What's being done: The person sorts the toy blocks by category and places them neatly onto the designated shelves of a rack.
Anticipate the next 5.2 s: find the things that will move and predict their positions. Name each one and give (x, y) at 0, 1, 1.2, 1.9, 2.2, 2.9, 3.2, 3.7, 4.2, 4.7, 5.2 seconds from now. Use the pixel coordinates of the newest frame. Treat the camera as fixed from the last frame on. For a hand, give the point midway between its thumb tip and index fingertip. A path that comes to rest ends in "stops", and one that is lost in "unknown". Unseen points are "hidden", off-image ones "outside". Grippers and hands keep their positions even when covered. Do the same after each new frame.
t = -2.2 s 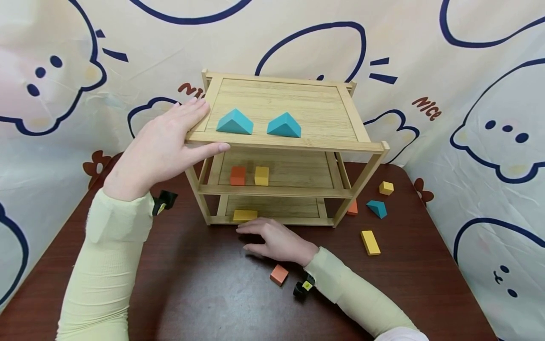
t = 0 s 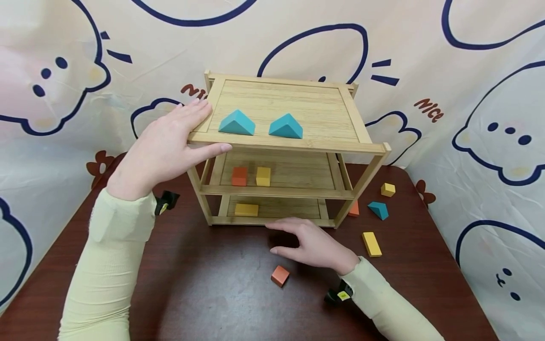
orange cube: (280, 276) (280, 276) (280, 276) (279, 273) (279, 271) (276, 260) (275, 255) (276, 249) (278, 244) (279, 240) (281, 234)
right hand: (263, 239) (274, 272) (273, 274) (274, 273) (273, 271) (271, 260) (271, 256) (272, 250) (273, 245) (274, 241) (277, 235)

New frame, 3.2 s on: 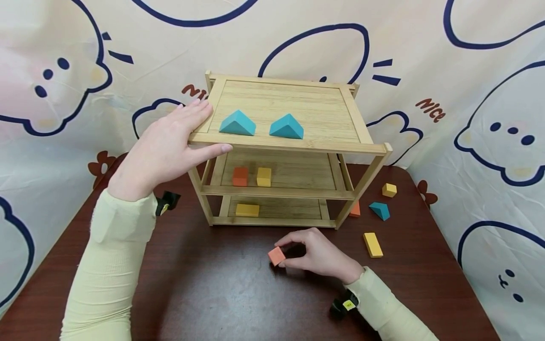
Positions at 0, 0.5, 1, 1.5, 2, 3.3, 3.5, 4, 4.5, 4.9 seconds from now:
orange cube: (276, 256) (277, 250) (278, 245) (279, 241) (281, 235) (286, 215) (287, 212) (291, 203) (292, 194) (291, 189)
right hand: (272, 256) (273, 250) (274, 245) (275, 242) (277, 235) (283, 217) (285, 214) (288, 204) (289, 195) (288, 190)

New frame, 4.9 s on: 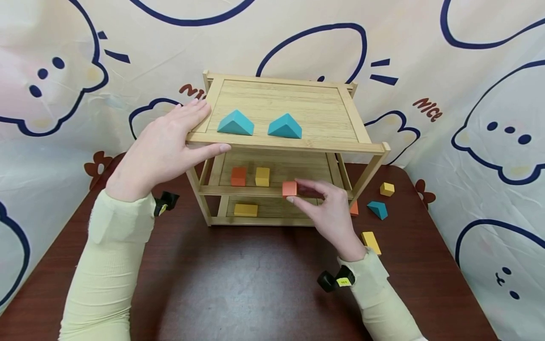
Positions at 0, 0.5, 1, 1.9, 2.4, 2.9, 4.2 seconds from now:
orange cube: (290, 189) (289, 186) (288, 183) (288, 181) stops
right hand: (286, 190) (286, 186) (286, 184) (271, 203) (272, 195) (285, 194) (357, 180)

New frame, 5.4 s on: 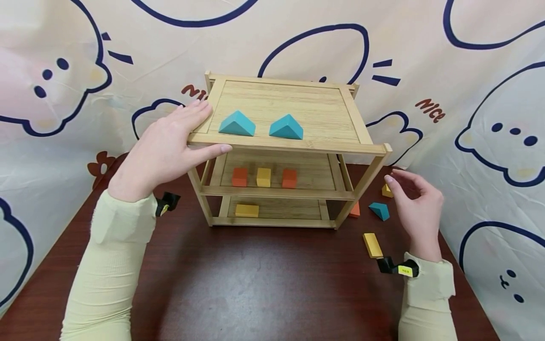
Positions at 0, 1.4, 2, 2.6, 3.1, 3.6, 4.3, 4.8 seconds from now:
right hand: (385, 172) (357, 197) (348, 206) (348, 206) (352, 206) (353, 209) (358, 205) (360, 206)

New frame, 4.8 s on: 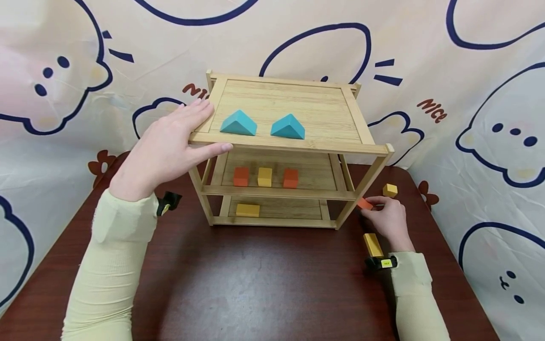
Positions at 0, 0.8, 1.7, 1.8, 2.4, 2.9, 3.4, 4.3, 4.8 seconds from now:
orange rectangular block: (364, 204) (368, 205) (381, 205) (382, 206) (377, 210) (366, 212) (351, 218) (328, 224) (314, 228)
right hand: (360, 205) (367, 206) (380, 207) (381, 208) (375, 212) (365, 215) (351, 220) (327, 226) (313, 229)

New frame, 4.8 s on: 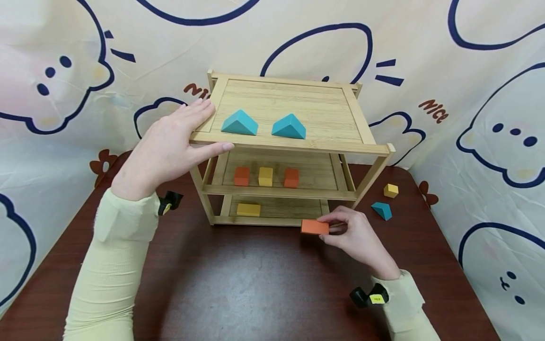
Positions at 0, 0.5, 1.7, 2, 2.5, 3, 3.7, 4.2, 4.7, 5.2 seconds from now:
orange rectangular block: (315, 227) (305, 228) (284, 222) (281, 220) (280, 215) (279, 215) (278, 210) stops
right hand: (313, 229) (302, 230) (282, 224) (280, 221) (278, 216) (275, 221) (265, 229) (267, 224) (285, 220) (302, 218)

